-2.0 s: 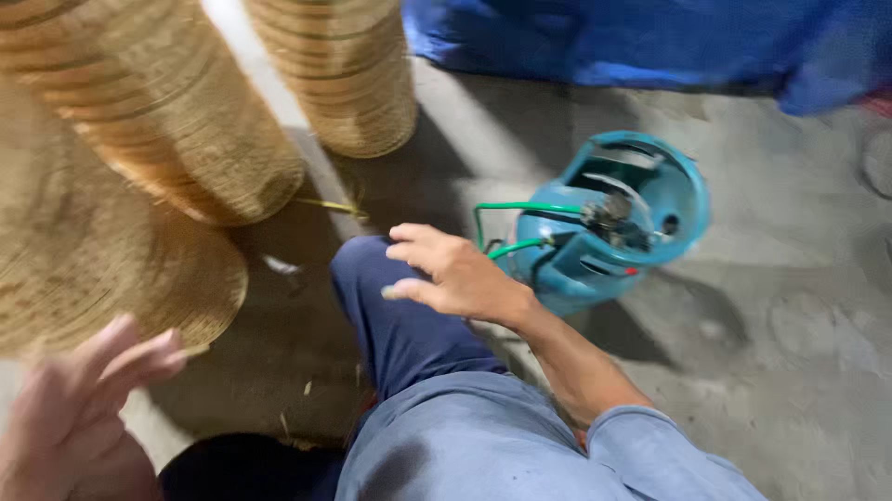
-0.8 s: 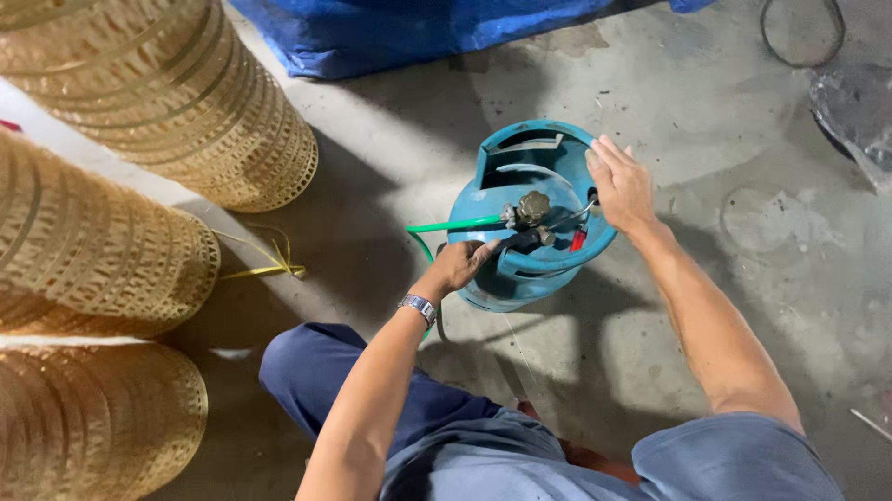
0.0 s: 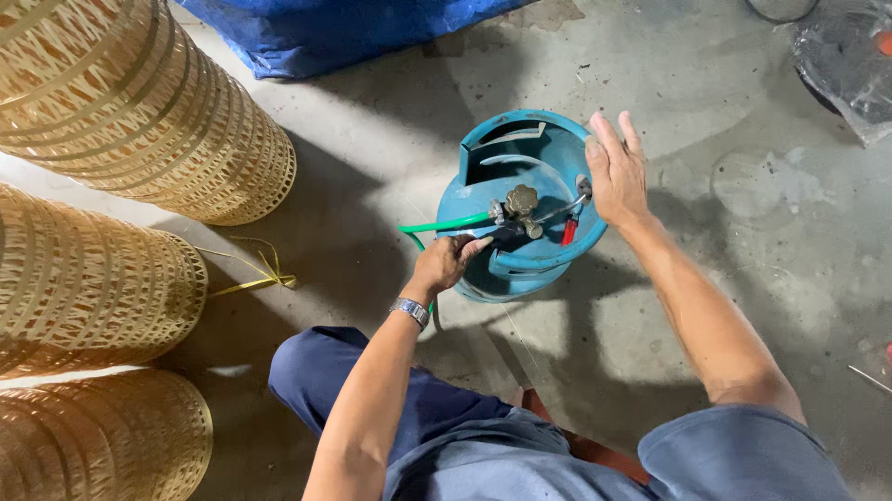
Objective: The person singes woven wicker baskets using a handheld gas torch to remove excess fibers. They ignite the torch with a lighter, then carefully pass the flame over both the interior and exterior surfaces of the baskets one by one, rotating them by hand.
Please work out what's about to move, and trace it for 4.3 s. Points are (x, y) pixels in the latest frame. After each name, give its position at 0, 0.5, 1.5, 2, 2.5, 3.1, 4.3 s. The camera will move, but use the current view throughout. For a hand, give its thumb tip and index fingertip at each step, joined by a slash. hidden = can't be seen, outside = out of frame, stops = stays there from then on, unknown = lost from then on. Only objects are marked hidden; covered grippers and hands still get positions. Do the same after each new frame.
gas torch with black handle: (530, 230) (508, 232) (341, 232) outside outside outside outside
red lighter: (569, 231) (569, 231) (569, 231) hidden hidden (532, 192) outside
green gas hose: (422, 250) (423, 332) (378, 343) (376, 358) (347, 374) (304, 415) outside
left hand: (484, 242)/(476, 241) (460, 243)/(454, 244) (319, 278)/(313, 266) (121, 403)/(142, 380) (110, 431)/(106, 406) outside outside
right hand: (592, 147)/(595, 120) (609, 147)/(627, 109) (592, 187)/(588, 187) (561, 237)/(554, 236) (566, 223)/(569, 222) (546, 191)/(557, 189) outside

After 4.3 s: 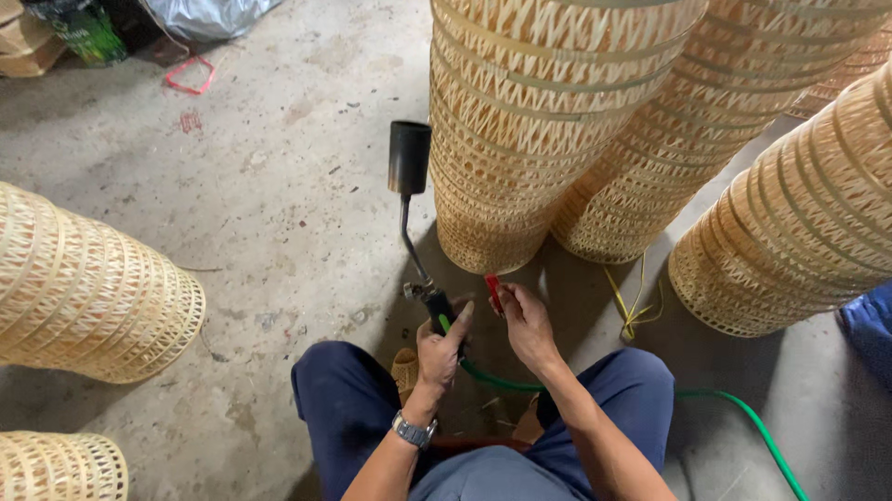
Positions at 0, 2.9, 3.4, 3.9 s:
gas torch with black handle: (425, 285) (369, 312) (334, 344) (333, 360)
red lighter: (493, 291) (407, 322) (381, 343) (375, 355)
green gas hose: (690, 392) (680, 372) (522, 370) (501, 376)
left hand: (467, 313)/(471, 300) (414, 319)/(417, 308) (384, 343)/(387, 331) (383, 356)/(384, 345)

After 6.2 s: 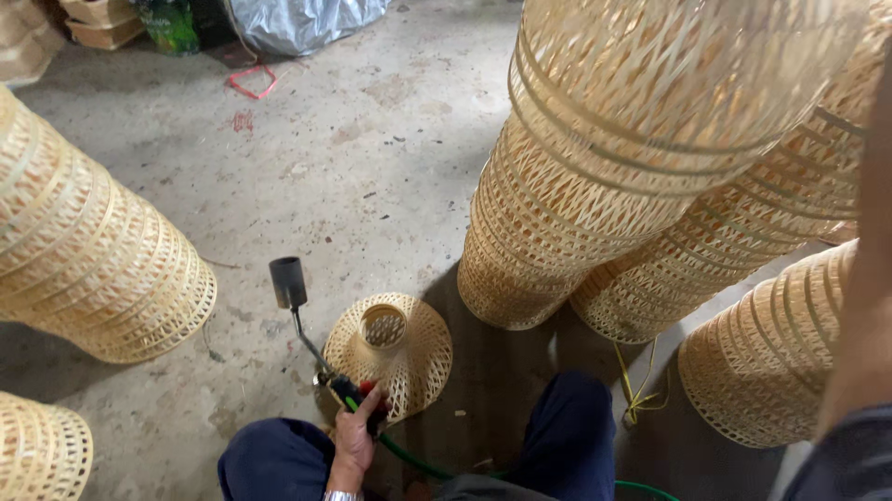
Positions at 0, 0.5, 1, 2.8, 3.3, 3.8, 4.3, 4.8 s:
gas torch with black handle: (329, 376) (320, 366) (306, 374) (326, 386) (325, 377) (317, 375) (316, 376) (322, 369)
green gas hose: (432, 472) (483, 449) (470, 438) (491, 466) (488, 461) (476, 452) stops
nested bunch of wicker baskets: hidden hidden (357, 228) (385, 326) (385, 326) (385, 326) hidden hidden
woven wicker basket: hidden (602, 143) (602, 143) (621, 119) (520, 151) (391, 192) (370, 300) (364, 317)
left hand: (374, 393)/(376, 383) (376, 382)/(379, 376) (357, 378)/(361, 371) (371, 397)/(374, 387) (370, 389)/(372, 380) (365, 386)/(370, 380) (364, 384)/(368, 376) (371, 378)/(376, 372)

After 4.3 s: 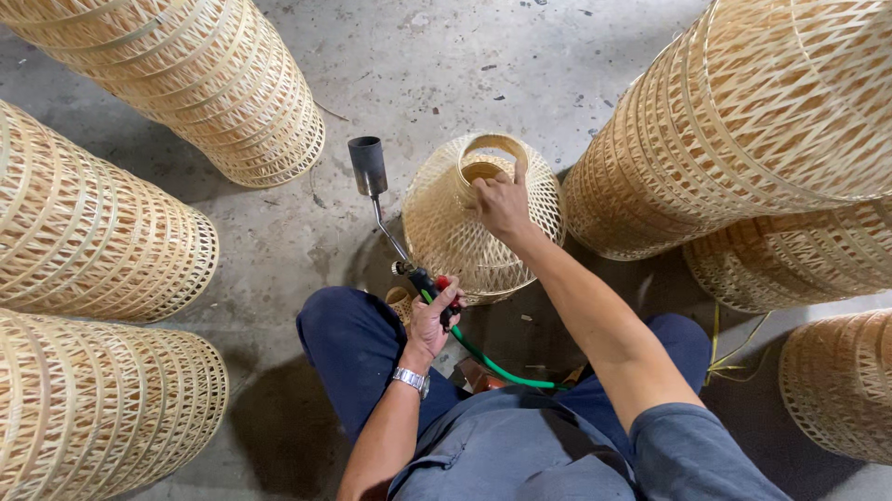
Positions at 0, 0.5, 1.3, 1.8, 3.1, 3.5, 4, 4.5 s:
gas torch with black handle: (408, 266) (416, 261) (548, 214) (625, 240) (606, 82) (598, 52) (588, 107) (651, 150)
red lighter: (443, 283) (450, 280) (531, 271) (592, 264) hidden hidden hidden (675, 199)
green gas hose: (537, 383) (536, 386) (574, 386) (588, 402) (644, 316) (873, 281) (679, 379) (767, 415)
left hand: (451, 288)/(455, 282) (460, 285)/(464, 280) (580, 257)/(576, 262) (627, 292)/(619, 278) (623, 119)/(648, 129) (606, 64)/(660, 70) (610, 134)/(622, 159) (700, 216)/(687, 223)
right hand: (474, 199)/(479, 194) (487, 301)/(486, 298) (576, 297)/(562, 278) (655, 306)/(664, 291) (608, 291)/(605, 290) (851, 259)/(839, 260) (655, 387)/(651, 374) (612, 337)/(607, 306)

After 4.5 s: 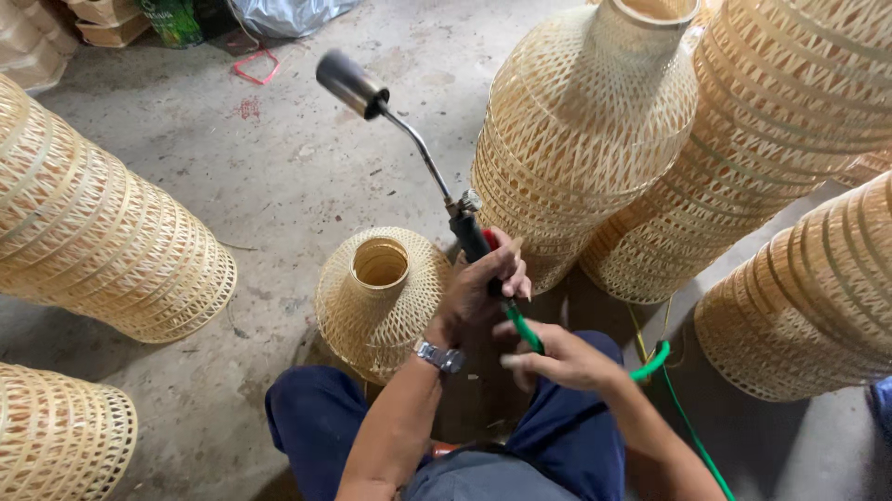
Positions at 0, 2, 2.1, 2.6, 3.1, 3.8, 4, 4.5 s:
gas torch with black handle: (457, 212) hidden hidden hidden hidden (212, 138) (320, 172) (434, 238)
red lighter: (489, 238) hidden hidden hidden hidden (269, 157) (362, 194) hidden
green gas hose: (634, 373) (551, 288) (582, 296) (657, 285) (570, 344) (518, 388) (520, 364) (622, 371)
right hand: (518, 362)/(506, 337) (676, 371)/(675, 371) (718, 376)/(715, 378) (882, 326)/(875, 340) (674, 399)/(651, 335) (532, 396)/(545, 396) (536, 374)/(537, 352) (446, 242)/(472, 240)

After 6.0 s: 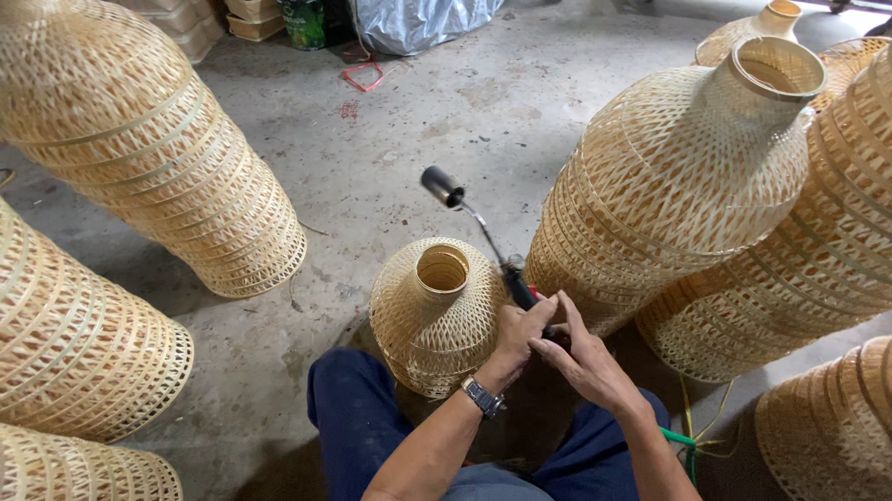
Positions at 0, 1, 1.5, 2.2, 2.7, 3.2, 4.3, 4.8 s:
gas torch with black handle: (507, 271) (581, 220) (538, 249) (580, 257) (555, 225) (568, 258) (582, 331) (581, 330)
red lighter: (534, 291) (508, 282) (533, 266) (480, 237) (506, 280) (471, 245) (475, 224) (473, 222)
green gas hose: (680, 438) (614, 377) (682, 425) (690, 437) (681, 415) (687, 424) (681, 464) (680, 464)
left hand: (549, 297)/(548, 308) (543, 280)/(536, 258) (559, 261)/(555, 232) (485, 233)/(487, 225) (507, 277)/(502, 272) (478, 252)/(484, 244) (467, 204)/(487, 227) (458, 201)/(481, 222)
right hand: (546, 337)/(564, 295) (572, 286)/(575, 280) (538, 311)/(546, 290) (567, 310)/(578, 309) (537, 280)/(541, 284) (564, 298)/(563, 292) (578, 371)/(580, 377) (576, 370)/(580, 378)

